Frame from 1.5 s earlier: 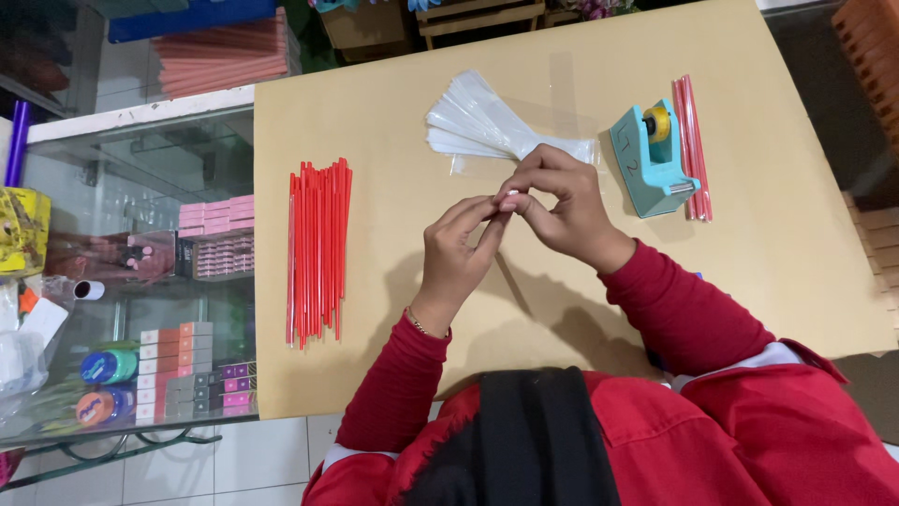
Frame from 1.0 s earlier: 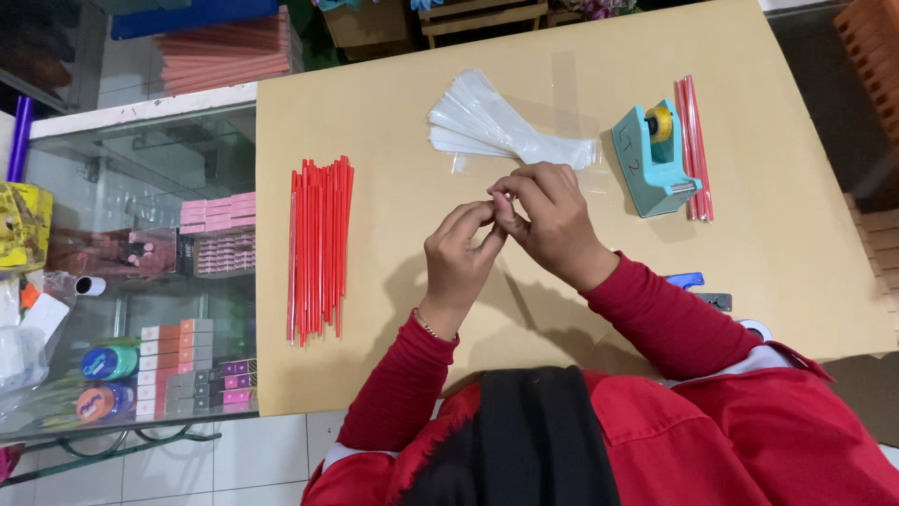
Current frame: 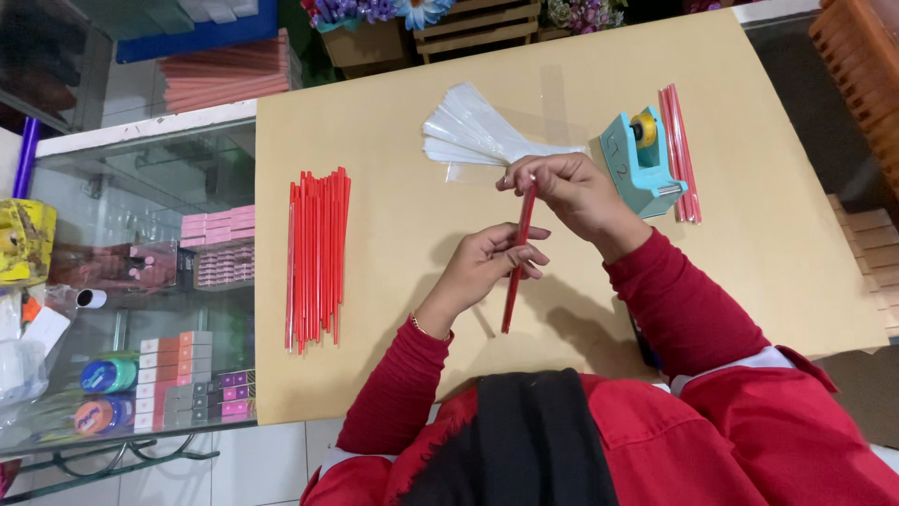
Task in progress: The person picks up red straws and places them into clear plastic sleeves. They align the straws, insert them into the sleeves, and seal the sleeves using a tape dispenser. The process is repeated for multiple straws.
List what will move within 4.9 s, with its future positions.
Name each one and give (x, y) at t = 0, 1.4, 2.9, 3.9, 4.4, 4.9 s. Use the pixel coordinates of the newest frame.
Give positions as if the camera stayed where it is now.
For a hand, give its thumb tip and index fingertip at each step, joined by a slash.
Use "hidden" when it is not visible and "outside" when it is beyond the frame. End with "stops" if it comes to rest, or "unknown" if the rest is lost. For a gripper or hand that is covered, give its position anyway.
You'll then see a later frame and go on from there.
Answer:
red straws wrapped in a clear sleeve: (520, 250) (550, 169) (670, 135) hidden hidden hidden
left hand: (532, 248)/(543, 233) (533, 260)/(530, 241) (469, 272)/(474, 252) (372, 253)/(344, 242) (356, 254)/(348, 247) (371, 253)/(365, 251)
right hand: (536, 165)/(519, 188) (526, 226)/(519, 210) (656, 136)/(654, 123) (528, 191)/(528, 174) (493, 203)/(489, 197) (493, 202)/(491, 199)

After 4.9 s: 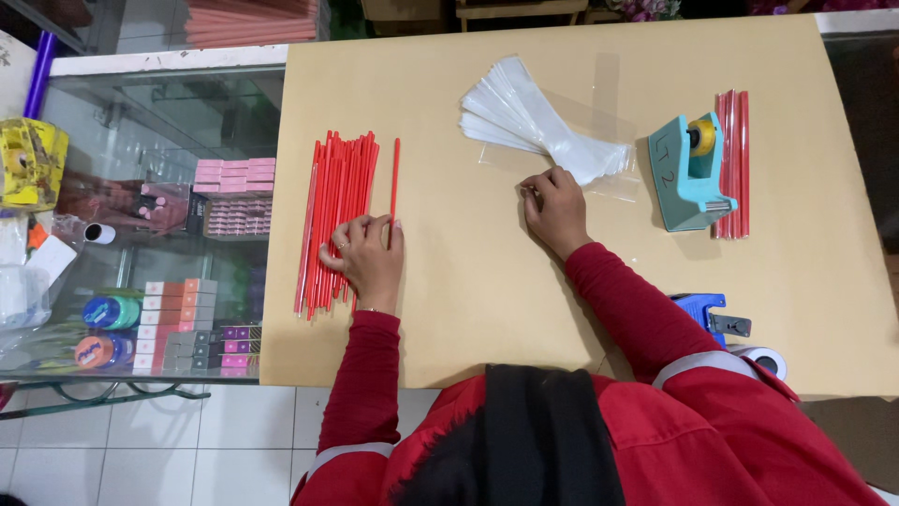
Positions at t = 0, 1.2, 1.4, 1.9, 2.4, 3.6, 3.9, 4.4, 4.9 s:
red straw: (395, 190) (410, 209) (410, 209) (412, 209) (524, 224) (527, 236) stops
red straw: hidden (423, 250) (438, 255) (407, 206) (522, 228) (526, 241) stops
clear plastic sleeve: (548, 170) (548, 170) (549, 171) (551, 171) (560, 171) (550, 185) (498, 189) (409, 198) (408, 199)
left hand: (394, 226)/(389, 223) (414, 251)/(415, 241) (427, 259)/(425, 254) (421, 208)/(406, 203) (515, 245)/(514, 225) (513, 241)/(518, 238) (537, 251)/(518, 223) (448, 199)/(432, 176) (436, 196)/(426, 184)
right hand: (528, 190)/(527, 187) (529, 192)/(526, 189) (529, 192)/(527, 189) (530, 193)/(527, 190) (543, 203)/(544, 198) (552, 194)/(556, 190) (514, 198)/(517, 197) (535, 248)/(537, 234) (531, 252)/(539, 240)

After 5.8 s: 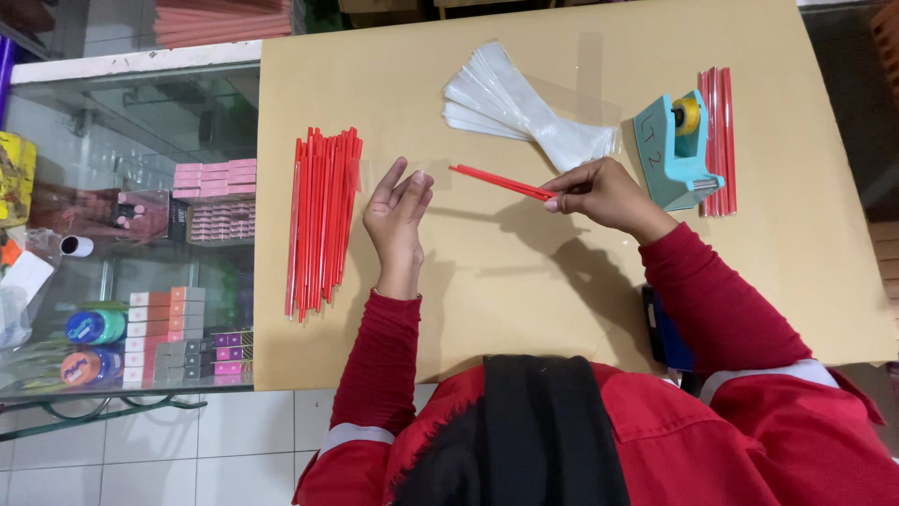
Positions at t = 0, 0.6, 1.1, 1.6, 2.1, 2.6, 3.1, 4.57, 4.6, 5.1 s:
red straw: (523, 187) (519, 184) (506, 192) (454, 179) (433, 179) (413, 178) (412, 189) (498, 220) stops
red straw: (521, 190) (518, 187) (506, 196) (454, 184) (433, 182) (413, 180) (412, 193) (498, 223) stops
clear plastic sleeve: (399, 176) (393, 181) (408, 180) (406, 173) (415, 171) (416, 176) (418, 186) (498, 219) stops
left hand: (421, 177)/(401, 163) (408, 173)/(392, 163) (438, 178)/(417, 162) (435, 172)/(422, 162) (460, 177)/(446, 165) (481, 187)/(467, 173) (498, 193)/(486, 183) (446, 229)/(448, 227) (446, 229)/(448, 227) (447, 222)/(449, 218)
right hand: (547, 209)/(545, 189) (546, 207)/(545, 183) (533, 209)/(529, 190) (534, 194)/(529, 174) (528, 200)/(524, 190) (512, 205)/(509, 195) (517, 205)/(513, 194) (558, 202)/(564, 205) (559, 202)/(564, 204) (542, 213)/(546, 205)

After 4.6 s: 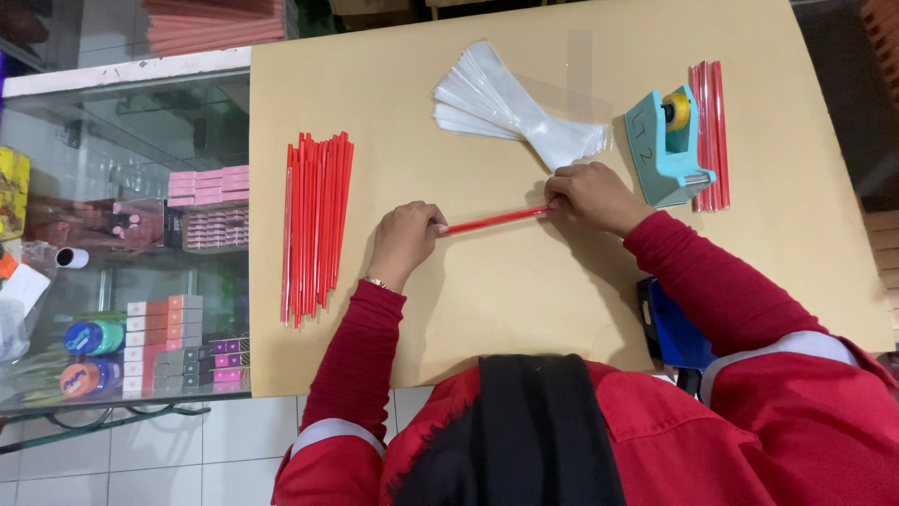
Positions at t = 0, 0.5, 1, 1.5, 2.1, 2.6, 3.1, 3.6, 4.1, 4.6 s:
left hand: (439, 230)/(441, 228) (440, 223)/(443, 220) (438, 222)/(437, 221) (424, 227)/(426, 226) (427, 227)/(422, 231) (447, 236)/(445, 225) (439, 226)/(442, 226) (440, 224)/(438, 224) (448, 218)/(448, 215) (447, 217)/(448, 213)
right hand: (551, 200)/(557, 203) (534, 212)/(538, 204) (545, 212)/(550, 207) (551, 210)/(552, 207) (550, 223)/(554, 214) (551, 229)/(554, 227) (548, 225)/(551, 227) (545, 212)/(543, 211) (543, 213)/(541, 207) (529, 209)/(528, 208)

